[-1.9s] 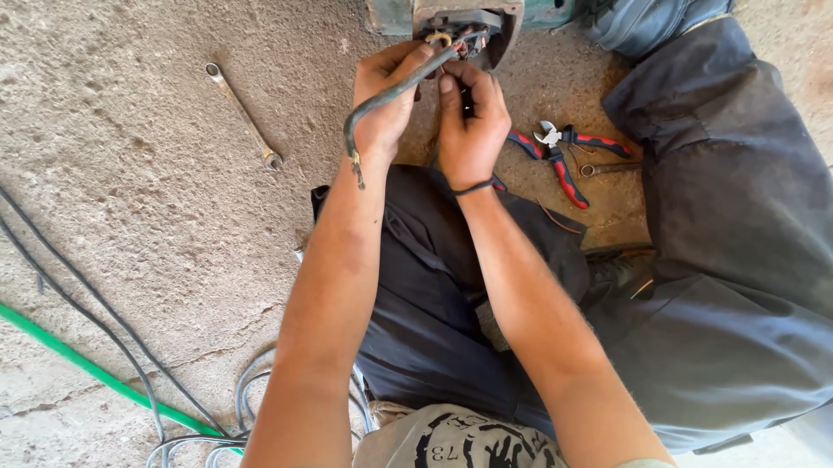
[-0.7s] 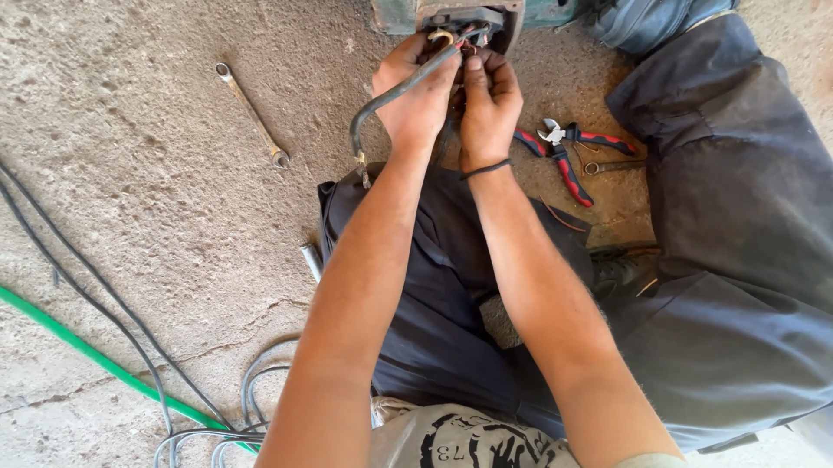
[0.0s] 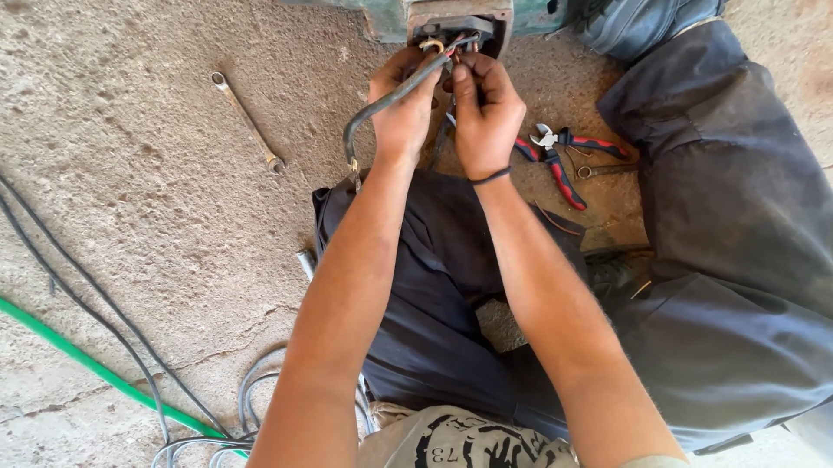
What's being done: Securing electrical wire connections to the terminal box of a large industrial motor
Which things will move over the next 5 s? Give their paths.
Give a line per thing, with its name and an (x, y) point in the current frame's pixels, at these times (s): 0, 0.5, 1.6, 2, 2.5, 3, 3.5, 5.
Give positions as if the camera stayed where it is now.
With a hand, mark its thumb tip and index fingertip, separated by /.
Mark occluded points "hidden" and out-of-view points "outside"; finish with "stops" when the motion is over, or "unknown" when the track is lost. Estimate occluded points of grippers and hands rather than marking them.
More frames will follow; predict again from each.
short grey electrical cable: (385, 101) (387, 108) (397, 116) (403, 111) (403, 112) (409, 118) (412, 116) (411, 123)
left hand: (438, 62)/(439, 73) (435, 56)/(442, 70) (444, 60)/(447, 78) (448, 62)/(444, 54) (452, 59)/(443, 72) (459, 60)/(445, 82) (465, 67)/(440, 85) (455, 63)/(438, 87)
right hand: (459, 71)/(461, 62) (455, 75)/(458, 62) (457, 97)/(455, 78) (453, 80)/(454, 75) (460, 73)/(456, 76) (469, 85)/(455, 79) (458, 87)/(449, 88) (445, 90)/(440, 87)

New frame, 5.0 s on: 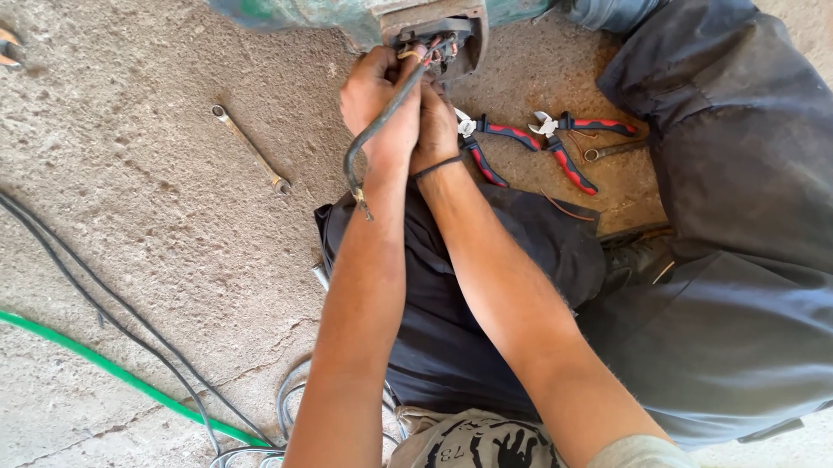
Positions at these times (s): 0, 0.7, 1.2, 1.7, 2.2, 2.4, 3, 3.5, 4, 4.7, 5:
red and black combination pliers: (484, 140) (484, 140) (484, 140) (484, 140) (484, 140) (487, 129) (470, 141) (439, 120) (440, 113) (431, 117) (456, 112)
short grey electrical cable: (381, 120) (383, 116) (379, 113) (366, 94) (346, 58) (348, 60) (333, 36) (336, 40) (338, 42) (345, 54) (337, 51)
left hand: (417, 50)/(404, 78) (422, 54)/(407, 77) (424, 61)/(414, 76) (417, 79)/(421, 65) (405, 56)/(416, 59) (410, 54)/(412, 47) (402, 44)/(413, 66) (403, 49)/(389, 110) (402, 50)/(396, 110) (400, 58)/(412, 100) (397, 56)/(394, 110)
right hand: (421, 78)/(416, 75) (439, 71)/(430, 76) (430, 74)/(436, 67) (433, 93)/(435, 54) (538, 117)/(541, 93) (487, 167)/(509, 115) (462, 194)/(456, 146) (443, 171)/(446, 121) (442, 163)/(442, 133) (459, 162)/(427, 139) (467, 155)/(475, 110)

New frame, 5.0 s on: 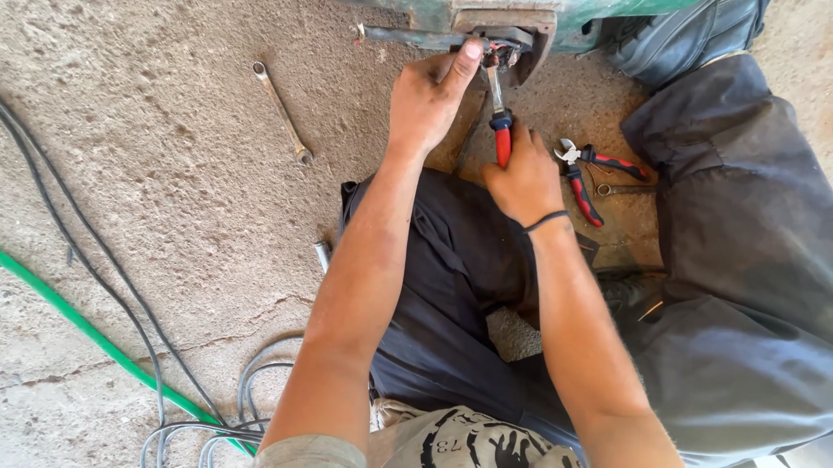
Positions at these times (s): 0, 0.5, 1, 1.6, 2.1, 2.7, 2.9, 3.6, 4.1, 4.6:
red and black combination pliers: (501, 122) (488, 117) (481, 116) (482, 114) (491, 109) (489, 129) (485, 113) (508, 77) (500, 113) (513, 124)
short grey electrical cable: (415, 38) (417, 41) (414, 40) (412, 61) (409, 72) (405, 68) (403, 66) (422, 71) (414, 64) (413, 80)
left hand: (476, 55)/(448, 107) (472, 58)/(473, 84) (469, 59)/(477, 69) (470, 62)/(476, 87) (465, 69)/(476, 91) (457, 74)/(473, 76) (460, 67)/(467, 92) (473, 75)/(477, 73) (464, 70)/(471, 107) (471, 78)/(474, 57)
right hand: (496, 166)/(510, 126) (476, 160)/(500, 121) (470, 160)/(477, 141) (475, 157)/(468, 145) (497, 150)/(479, 128) (485, 177)/(478, 158) (481, 154)/(499, 115) (557, 114)/(586, 123) (515, 153)/(490, 126) (522, 169)/(508, 142)

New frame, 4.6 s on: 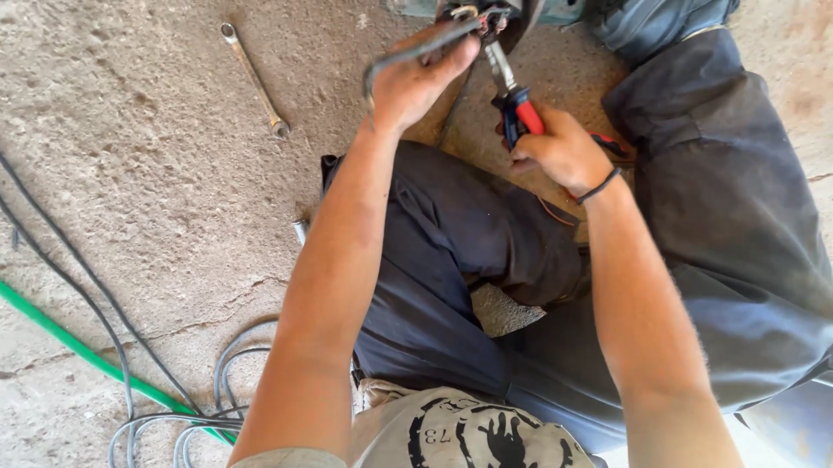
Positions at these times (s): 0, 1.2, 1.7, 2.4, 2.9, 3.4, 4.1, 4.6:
red and black combination pliers: (514, 100) (470, 104) (471, 97) (468, 102) (472, 94) (482, 89) (481, 94) (479, 95)
short grey electrical cable: (410, 52) (417, 76) (414, 75) (413, 73) (411, 70) stops
left hand: (471, 50)/(474, 29) (465, 63)/(470, 44) (466, 58)/(472, 54) (455, 59)/(471, 42) (458, 74)/(472, 22) (460, 68)/(474, 23) (458, 82)/(463, 36) (460, 83)/(467, 34)
right hand: (519, 149)/(505, 121) (475, 147)/(448, 109) (460, 139)/(470, 111) (469, 144)/(451, 120) (469, 144)/(451, 117) (466, 136)/(471, 101) (479, 140)/(463, 116) (472, 142)/(453, 116)

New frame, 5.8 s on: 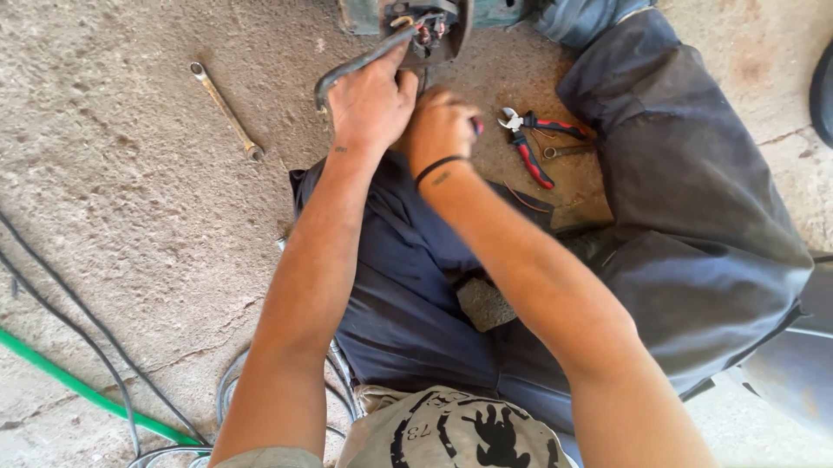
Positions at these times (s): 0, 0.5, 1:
red and black combination pliers: (471, 124) (464, 149) (467, 152)
left hand: (399, 71)/(400, 32) (395, 86)/(399, 81) (424, 68)/(416, 39)
right hand: (431, 112)/(449, 97) (475, 167)/(482, 140) (475, 146)/(477, 129)

